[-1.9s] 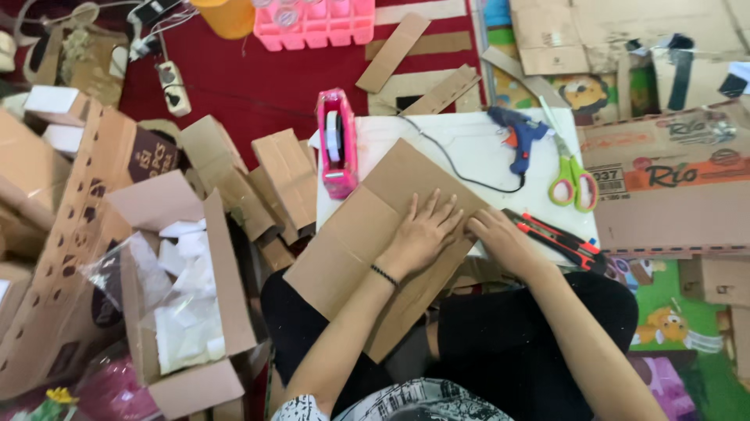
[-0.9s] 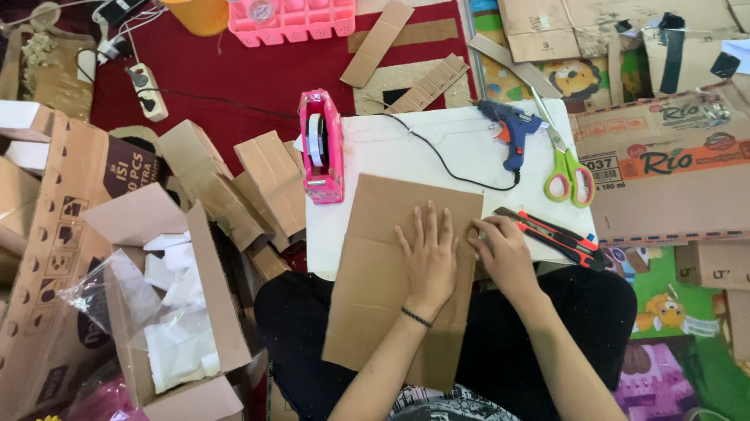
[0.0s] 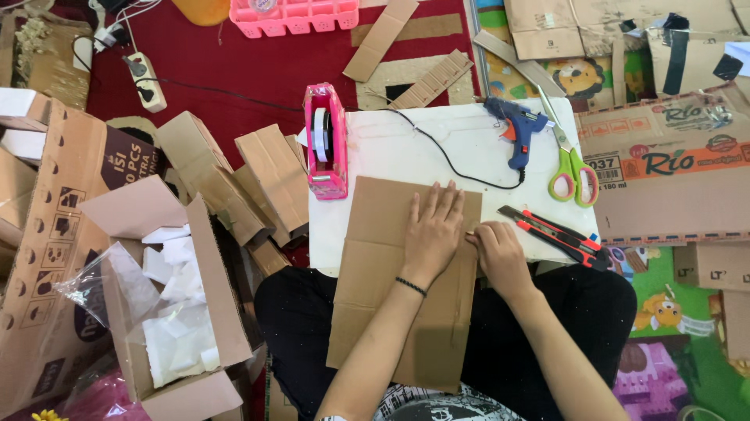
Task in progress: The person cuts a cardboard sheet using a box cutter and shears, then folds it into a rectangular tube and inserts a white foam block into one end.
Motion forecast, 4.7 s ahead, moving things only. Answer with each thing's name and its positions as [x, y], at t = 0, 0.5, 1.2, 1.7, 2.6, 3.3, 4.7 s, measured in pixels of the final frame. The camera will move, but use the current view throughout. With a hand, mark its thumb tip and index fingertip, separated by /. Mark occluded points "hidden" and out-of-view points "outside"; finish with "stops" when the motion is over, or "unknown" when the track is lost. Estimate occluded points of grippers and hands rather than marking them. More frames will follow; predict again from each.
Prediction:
strip of brown packing tape: [472, 234] [470, 261] [474, 266] [473, 268] [478, 280] [482, 318] [471, 267]
left hand: [460, 219]/[462, 194] [455, 216]/[457, 189] [473, 218]/[459, 187] [470, 214]/[459, 186] [482, 227]/[462, 189] [479, 225]/[463, 186] [458, 223]/[447, 195]
right hand: [466, 236]/[475, 234] [477, 267]/[481, 269] [471, 263]/[472, 259] [479, 275]/[474, 273] [470, 270]/[472, 266] [486, 320]/[485, 318] [465, 285]/[482, 285]

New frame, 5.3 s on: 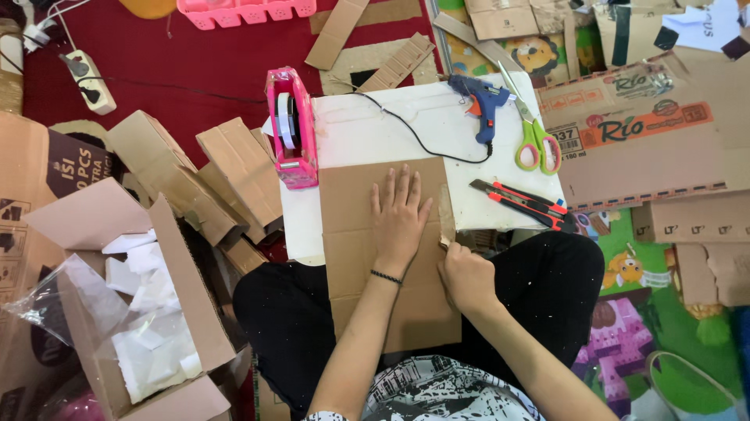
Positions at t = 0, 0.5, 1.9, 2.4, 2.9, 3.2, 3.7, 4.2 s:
strip of brown packing tape: [446, 243] [467, 251] [456, 298] [468, 321] [477, 362] [470, 335] [459, 293] [452, 292]
right hand: [450, 260]/[455, 261] [466, 263]/[475, 269] [456, 291]/[459, 288] [454, 313]/[462, 305] [464, 356]/[466, 348] [524, 320]/[525, 310] [449, 300]/[464, 285] [459, 290]/[460, 286]

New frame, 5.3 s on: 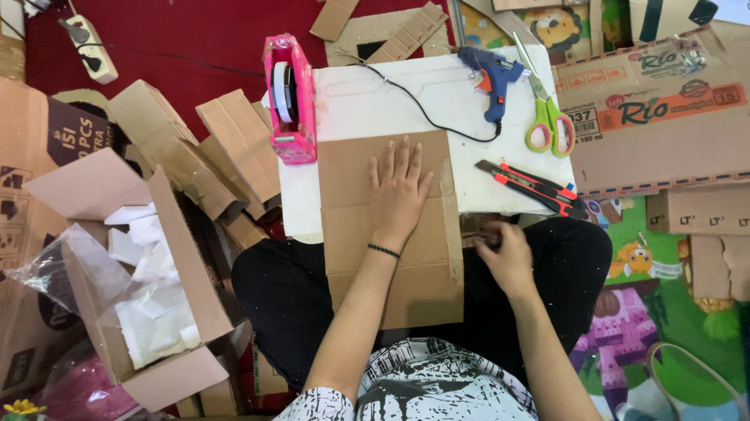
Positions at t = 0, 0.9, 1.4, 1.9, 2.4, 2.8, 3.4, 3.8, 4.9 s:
flat brown cardboard sheet: [390, 230] [388, 220] [389, 220] [390, 221] [390, 227] [389, 221] [389, 223] [389, 227] [509, 159]
left hand: [431, 174]/[419, 146] [431, 174]/[418, 143] [431, 173]/[418, 144] [433, 172]/[420, 146] [433, 173]/[420, 146] [432, 172]/[419, 147] [431, 174]/[417, 146] [430, 174]/[418, 147] [409, 286]/[390, 245]
right hand: [478, 244]/[490, 226] [448, 276]/[448, 277] [450, 274]/[455, 270] [451, 272]/[453, 274] [467, 278]/[472, 273] [444, 265]/[452, 263] [487, 272]/[485, 272] [481, 234]/[487, 217] [508, 245]/[521, 221]

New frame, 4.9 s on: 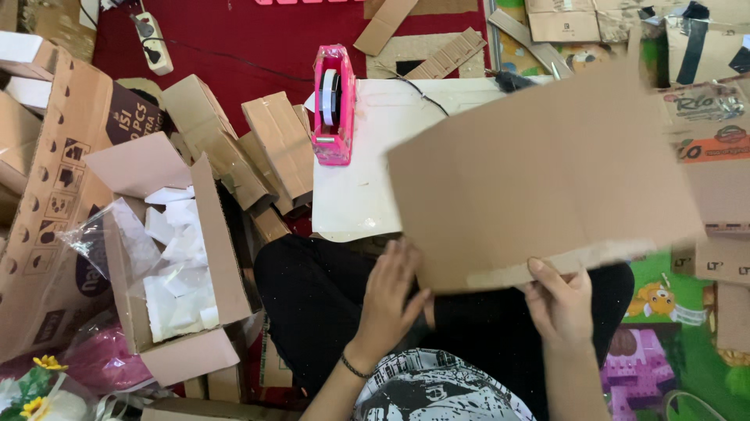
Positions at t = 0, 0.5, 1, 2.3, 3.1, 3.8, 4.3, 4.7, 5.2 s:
flat brown cardboard sheet: [539, 181] [516, 216] [518, 191] [429, 183] [412, 118] stops
open cardboard box of foam pieces: [171, 257] [171, 257] [171, 257] [171, 257] [178, 256] [134, 265] [316, 263] [364, 281] [369, 271]
left hand: [430, 292]/[416, 249] [439, 272]/[441, 266] [441, 309]/[443, 306] [225, 257]/[189, 256] [241, 265]/[212, 263] [234, 348]/[181, 326] [306, 386]/[317, 379] [351, 376]/[372, 363] [339, 360]/[365, 346]
right hand: [531, 265]/[546, 243] [472, 277]/[480, 257] [535, 247]/[551, 227] [389, 209]/[409, 167] [391, 229]/[400, 192] [439, 241]/[443, 208] [622, 326]/[597, 292] [454, 317]/[429, 285] [413, 231]/[420, 219]

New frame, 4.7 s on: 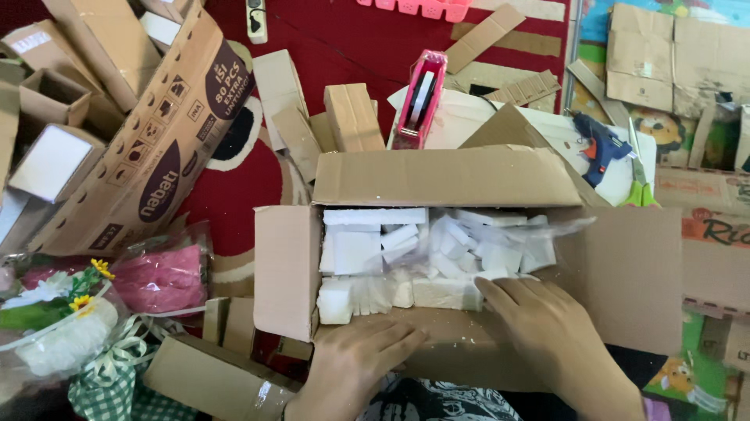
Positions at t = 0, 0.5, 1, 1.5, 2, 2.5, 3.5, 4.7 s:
open cardboard box of foam pieces: [436, 260] [438, 254] [438, 249] [435, 252] [440, 253] [364, 248] [217, 179] [228, 219]
small white foam block: hidden hidden hidden [507, 276] [677, 305] [746, 294] [512, 244] [491, 232]
left hand: [402, 343]/[429, 334] [391, 327]/[421, 320] [390, 332]/[415, 315] [395, 345]/[402, 281] [401, 349]/[399, 287] [325, 346]/[321, 319] [258, 216]/[239, 213] [277, 248]/[261, 243]
right hand: [501, 321]/[484, 284] [472, 235]/[482, 225] [502, 252]/[491, 256] [531, 276]/[537, 275] [693, 327]/[681, 331] [695, 313]/[692, 289] [515, 265]/[523, 241] [497, 242]/[510, 219]

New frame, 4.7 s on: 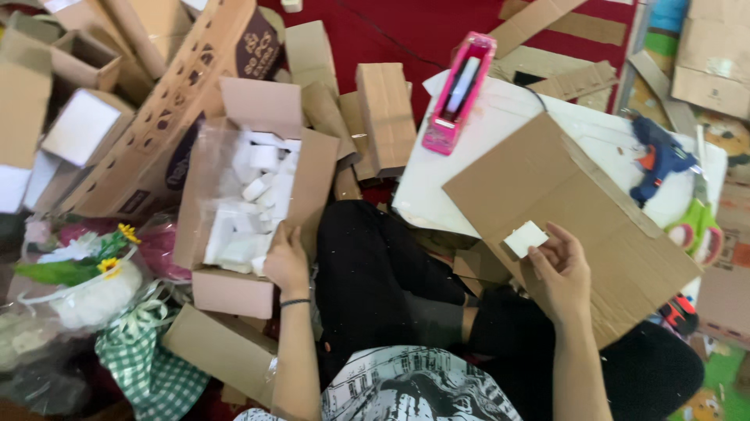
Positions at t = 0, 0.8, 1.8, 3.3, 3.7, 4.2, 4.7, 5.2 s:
open cardboard box of foam pieces: [253, 196] [234, 198] [291, 235] [296, 228] [276, 212] [262, 202] [258, 180] [257, 176]
small white foam block: [525, 239] [517, 213] stops
larger white foam block: hidden hidden hidden hidden [349, 194] [420, 196] [558, 197] [506, 174]
left hand: [299, 231]/[284, 224] [276, 257]/[273, 240] [260, 271]/[173, 227] [235, 241]/[225, 223] [198, 241]/[194, 237] [202, 234]/[201, 237] [206, 206]/[207, 206] [281, 210]/[275, 210]
right hand: [532, 252]/[550, 227] [499, 205]/[506, 192] [378, 268]/[366, 250] [353, 212]/[356, 164] [364, 207]/[352, 162] [434, 209]/[419, 177] [566, 199]/[581, 185] [502, 215]/[540, 185]

